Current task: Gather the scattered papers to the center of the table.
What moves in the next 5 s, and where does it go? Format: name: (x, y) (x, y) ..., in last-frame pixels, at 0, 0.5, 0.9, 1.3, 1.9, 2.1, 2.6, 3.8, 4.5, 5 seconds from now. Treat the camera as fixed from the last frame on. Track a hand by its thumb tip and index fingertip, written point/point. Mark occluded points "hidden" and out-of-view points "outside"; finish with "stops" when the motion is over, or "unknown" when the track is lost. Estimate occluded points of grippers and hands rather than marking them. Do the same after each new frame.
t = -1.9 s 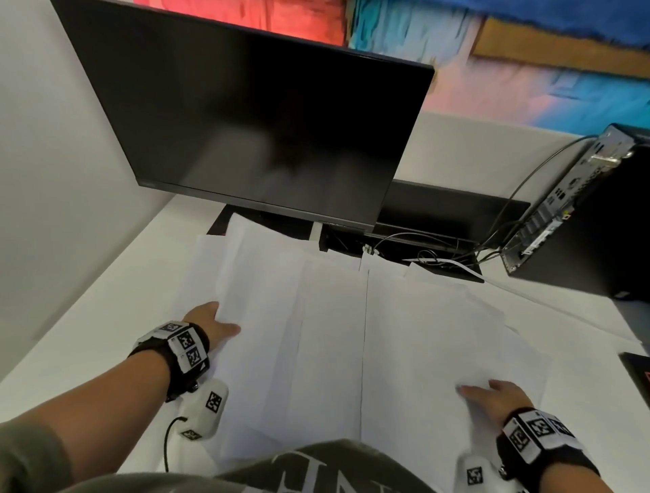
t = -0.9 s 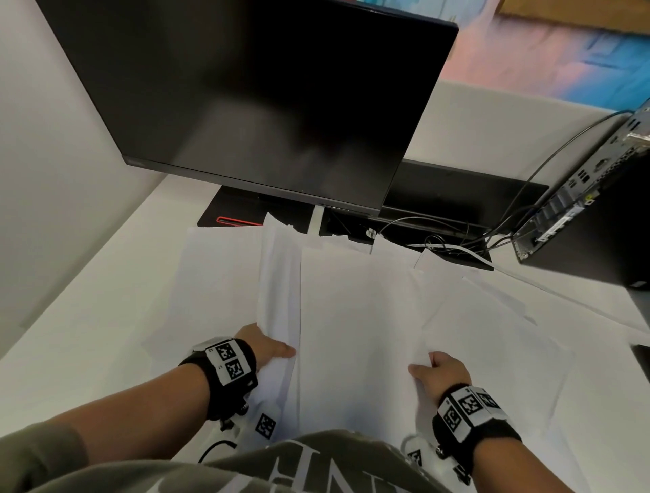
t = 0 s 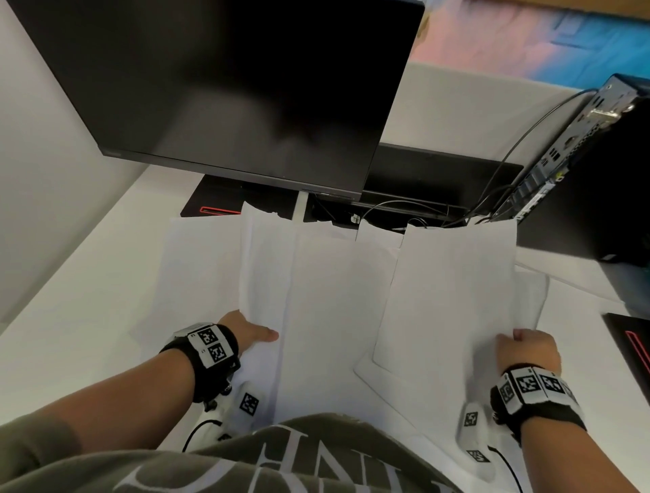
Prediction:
stack of white paper sheets: (361, 320) (352, 313) (338, 310) (322, 312) (338, 312) (332, 310) (341, 311) (331, 320) (346, 318) (329, 320)
left hand: (278, 336)/(256, 326) (279, 327)/(258, 324) (288, 320)/(260, 321) (277, 337)/(264, 324) (277, 333)/(264, 325) (277, 334)/(266, 326) (278, 301)/(255, 314) (284, 330)/(258, 330) stops
right hand: (504, 340)/(510, 338) (483, 330)/(478, 333) (395, 321)/(426, 302) (393, 317)/(392, 310) (442, 326)/(457, 325) (495, 284)/(506, 287) (399, 333)/(407, 328) (468, 346)/(487, 360) (520, 317)/(521, 315) (540, 220)/(544, 231)

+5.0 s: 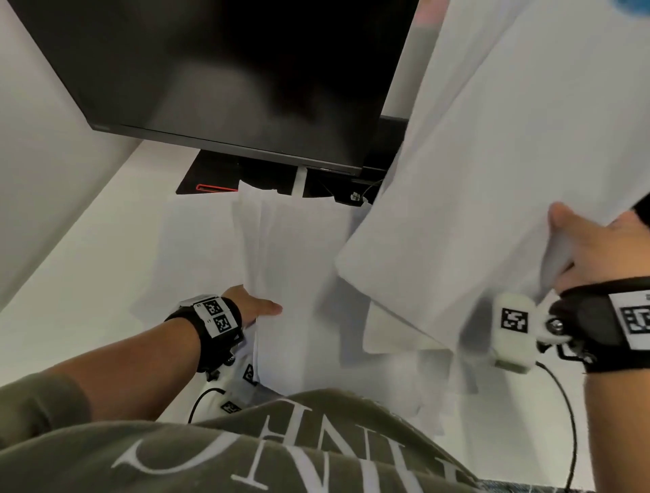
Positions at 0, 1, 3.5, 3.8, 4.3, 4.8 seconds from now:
stack of white paper sheets: (330, 295) (331, 297) (321, 287) (327, 289) (325, 286) (320, 277)
left hand: (284, 310)/(261, 306) (283, 305)/(277, 300) (270, 314)/(259, 301) (282, 279)/(264, 292) (293, 299)/(272, 297) (280, 304)/(268, 299)
right hand: (548, 189)/(550, 201) (404, 306)/(412, 312) (531, 198)/(543, 204) (389, 291)/(399, 288) (371, 294)/(393, 284) (419, 308)/(433, 314)

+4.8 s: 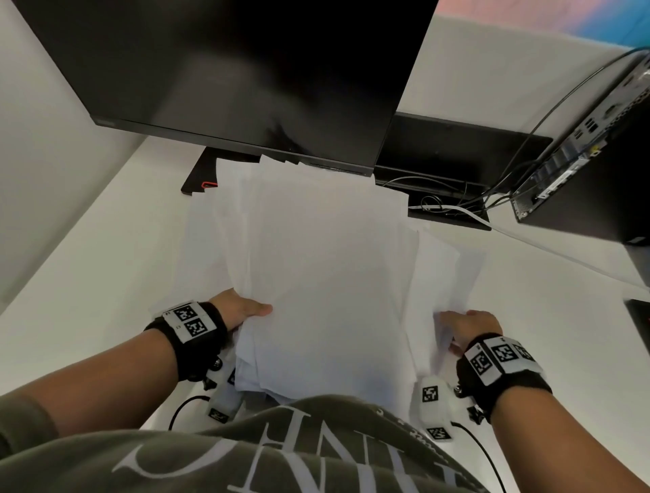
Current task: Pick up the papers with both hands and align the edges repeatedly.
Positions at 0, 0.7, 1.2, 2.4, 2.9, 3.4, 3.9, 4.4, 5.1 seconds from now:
stack of white paper sheets: (327, 283) (338, 287) (343, 292) (345, 291) (344, 292) (341, 295) (350, 284) (352, 291) (374, 302)
left hand: (285, 312)/(274, 305) (291, 315)/(276, 309) (274, 266)/(262, 276) (271, 285)/(253, 279) (284, 295)/(264, 289) (239, 268)/(215, 239) (257, 297)/(251, 288) (295, 281)/(265, 273) (320, 305)/(309, 285)
right hand: (431, 318)/(445, 323) (394, 290)/(396, 305) (390, 331)/(401, 331) (383, 332)/(395, 335) (388, 329)/(395, 334) (391, 333)/(400, 333) (404, 332)/(404, 334) (400, 317)/(410, 319) (396, 351)/(405, 350)

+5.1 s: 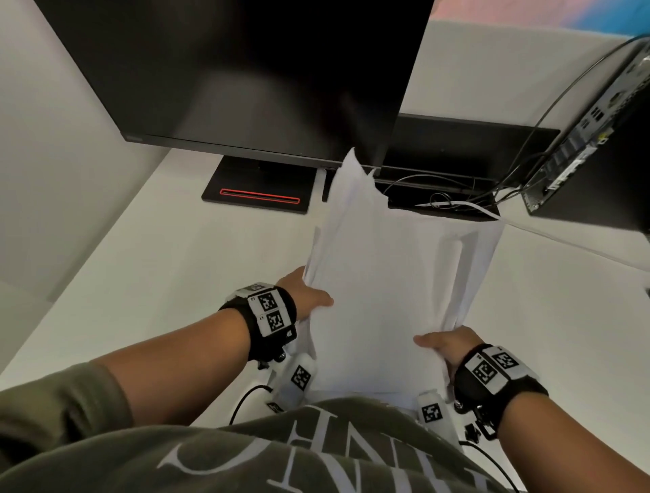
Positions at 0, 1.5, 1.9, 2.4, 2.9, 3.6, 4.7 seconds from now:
stack of white paper sheets: (386, 295) (405, 162) (401, 182) (400, 185) (394, 187) (389, 183) (375, 186)
left hand: (334, 298)/(323, 281) (327, 193)/(320, 166) (325, 193)/(314, 154) (324, 170)/(326, 162) (320, 77)/(313, 49) (316, 116)/(293, 74) (304, 138)/(299, 89)
right hand: (409, 342)/(419, 341) (458, 190)/(483, 168) (469, 215)/(473, 184) (459, 185)/(476, 165) (457, 211)/(469, 180) (459, 197)/(478, 185) (504, 150)/(479, 127)

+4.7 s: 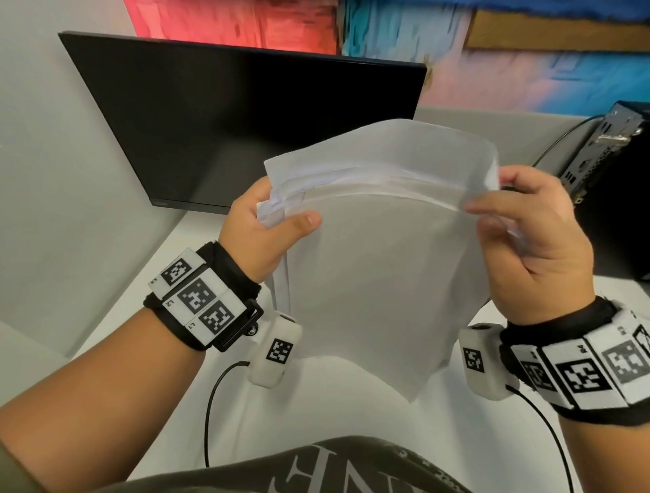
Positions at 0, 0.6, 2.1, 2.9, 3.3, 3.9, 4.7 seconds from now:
stack of white paper sheets: (378, 254) (385, 258) (390, 260) (388, 266) (389, 268) (391, 262) (391, 283)
left hand: (318, 217)/(313, 178) (325, 196)/(322, 159) (324, 161)/(338, 129) (323, 192)/(321, 166) (327, 242)/(316, 200) (320, 222)/(318, 187) (327, 217)/(309, 184)
right hand: (484, 223)/(460, 210) (467, 225)/(468, 195) (466, 230)/(531, 151) (446, 269)/(486, 204) (465, 253)/(478, 222) (463, 246)/(496, 216) (495, 235)/(489, 204)

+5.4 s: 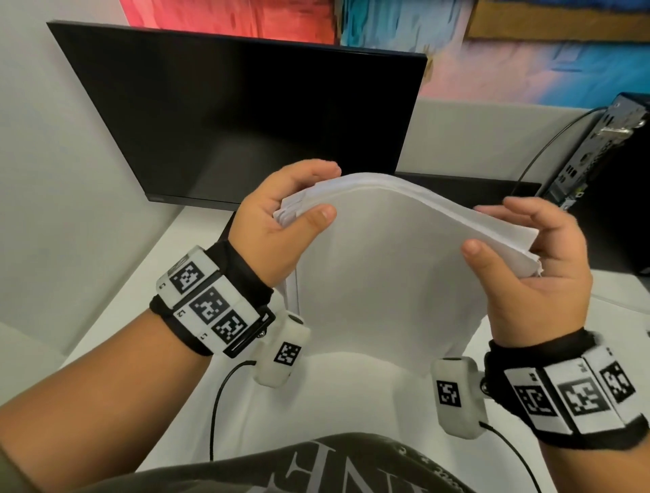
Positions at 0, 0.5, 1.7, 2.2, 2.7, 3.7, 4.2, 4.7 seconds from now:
stack of white paper sheets: (391, 272) (397, 273) (398, 269) (396, 270) (393, 272) (427, 265) (434, 255) (427, 236)
left hand: (337, 205)/(335, 164) (310, 171)/(324, 175) (338, 229)/(333, 190) (331, 222)/(325, 185) (339, 229)/(333, 174) (284, 283)/(283, 250) (310, 290)/(297, 276) (291, 281)/(306, 264)
right hand: (467, 238)/(507, 203) (510, 219)/(501, 221) (497, 216)/(503, 192) (497, 218)/(495, 203) (485, 222)/(495, 194) (558, 259)/(535, 233) (587, 219)/(568, 251) (563, 189)/(567, 213)

